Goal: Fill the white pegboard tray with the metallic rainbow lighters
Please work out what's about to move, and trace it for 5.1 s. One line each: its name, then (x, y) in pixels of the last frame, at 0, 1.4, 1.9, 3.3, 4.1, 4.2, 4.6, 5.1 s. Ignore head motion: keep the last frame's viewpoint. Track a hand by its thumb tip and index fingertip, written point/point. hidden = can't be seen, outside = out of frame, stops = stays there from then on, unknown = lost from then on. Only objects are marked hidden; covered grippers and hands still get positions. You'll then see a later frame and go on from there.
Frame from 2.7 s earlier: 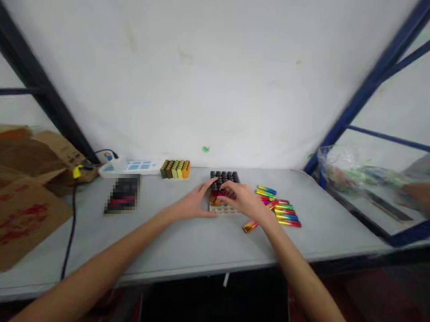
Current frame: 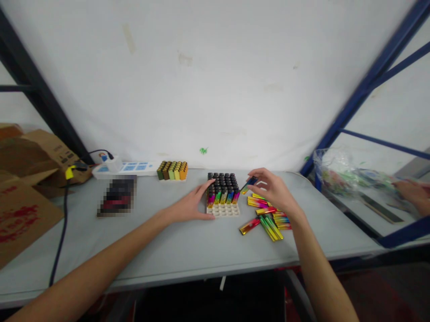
blue-gold metallic lighter: (249, 185) (218, 200) stops
green-gold metallic lighter: hidden hidden (260, 196) (227, 196) stops
right hand: (250, 188)/(249, 177) (246, 184)/(243, 186) (259, 199)/(257, 198) (225, 199)/(226, 193) (224, 202)/(224, 191) (224, 202)/(223, 191) (225, 201)/(222, 191) (224, 198)/(222, 192)

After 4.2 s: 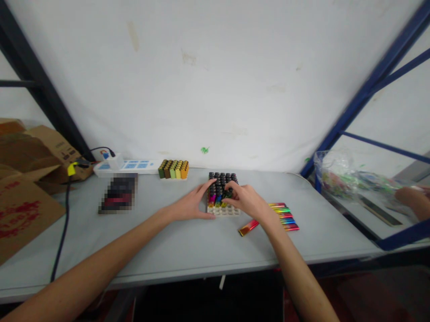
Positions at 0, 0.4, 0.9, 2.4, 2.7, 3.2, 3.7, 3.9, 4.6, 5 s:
red-gold metallic lighter: hidden hidden hidden (252, 193) (243, 196) (233, 197) stops
magenta-gold metallic lighter: (258, 208) (258, 208) (258, 208) (258, 208) (258, 208) hidden hidden hidden (255, 205) (251, 194)
right hand: (224, 201)/(224, 191) (225, 200)/(223, 191) (225, 198)/(223, 191) (254, 193)/(254, 191) (245, 197)/(243, 194) (233, 197)/(230, 194) (235, 198)/(231, 197) (235, 196)/(231, 194) (262, 212)/(259, 206) (252, 196)/(251, 194)

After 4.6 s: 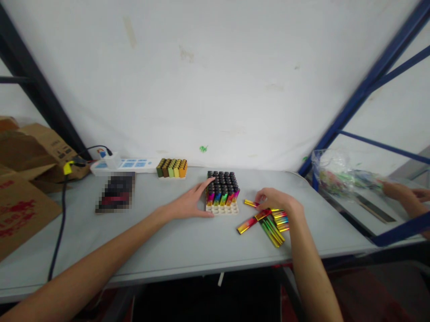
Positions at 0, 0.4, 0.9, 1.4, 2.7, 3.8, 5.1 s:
magenta-gold metallic lighter: (253, 204) (250, 193) (241, 195) (236, 197) stops
red-gold metallic lighter: (247, 225) (247, 225) (247, 225) (247, 225) (247, 225) (235, 194) (211, 201)
right hand: (260, 210)/(257, 205) (250, 195)/(250, 192) (242, 197)/(239, 193) (239, 197)/(236, 194) (255, 211)/(253, 207) (228, 197)/(224, 193) (213, 205)/(212, 198)

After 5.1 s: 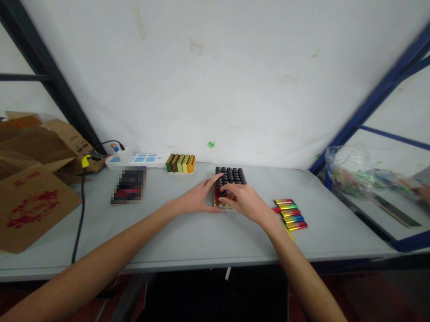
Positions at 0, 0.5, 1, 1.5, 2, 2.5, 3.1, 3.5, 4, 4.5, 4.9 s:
red-gold metallic lighter: (271, 213) (271, 213) (273, 211) (260, 202) (242, 195) (227, 197) stops
green-gold metallic lighter: (279, 231) (279, 231) (279, 231) (279, 231) (279, 231) (279, 231) (279, 231) (279, 231) (262, 207) (259, 200) (258, 197)
green-gold metallic lighter: (285, 229) (285, 229) (285, 229) (285, 229) (285, 229) (285, 229) (285, 229) (285, 229) (271, 205) stops
bunch of metallic rainbow lighters: (291, 213) (291, 213) (291, 213) (291, 213) (291, 213) (291, 213) (291, 213) (291, 213) (288, 198) (276, 197) (280, 198)
right hand: (221, 200)/(220, 194) (251, 183)/(249, 179) (283, 214)/(276, 209) (270, 206)/(268, 203) (243, 199)/(240, 195) (230, 198)/(226, 193) (241, 188)/(239, 182) (282, 227)/(283, 201) (263, 207)/(262, 195) (265, 186)/(265, 179) (252, 191)/(255, 190)

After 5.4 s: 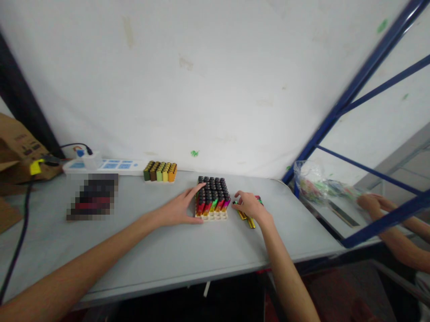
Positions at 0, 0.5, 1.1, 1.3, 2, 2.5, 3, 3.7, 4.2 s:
green-gold metallic lighter: (239, 209) (238, 204) (233, 204) (230, 205) (215, 209) stops
green-gold metallic lighter: (250, 220) (250, 220) (250, 220) (250, 220) hidden hidden hidden (252, 221) (238, 206)
right hand: (234, 205)/(235, 198) (237, 197)/(231, 192) (233, 203)/(231, 201) (235, 199)/(230, 194) (209, 200)/(220, 204) (211, 204)/(220, 209) (207, 204)/(214, 201) (243, 214)/(244, 211) (235, 202)/(235, 200)

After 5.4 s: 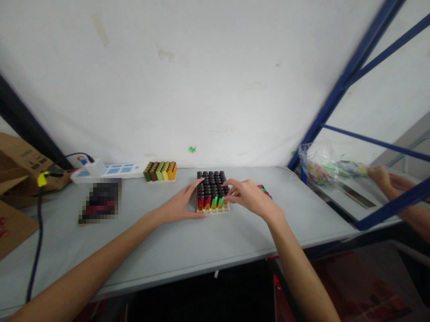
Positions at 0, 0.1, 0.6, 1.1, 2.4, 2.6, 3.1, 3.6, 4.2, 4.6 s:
blue-gold metallic lighter: (264, 201) (264, 201) (264, 201) (264, 201) (250, 173) (246, 180) (236, 192) (232, 197) (228, 200) (228, 200)
bunch of metallic rainbow lighters: (264, 191) (264, 191) (261, 195) (260, 195) (262, 209) stops
right hand: (227, 198)/(221, 188) (238, 191)/(233, 185) (260, 204)/(254, 184) (253, 196)/(253, 190) (249, 174)/(242, 176) (246, 186)/(238, 176) (236, 196)/(234, 194) (232, 197)/(231, 198) (229, 201)/(230, 200) (231, 202)/(232, 201)

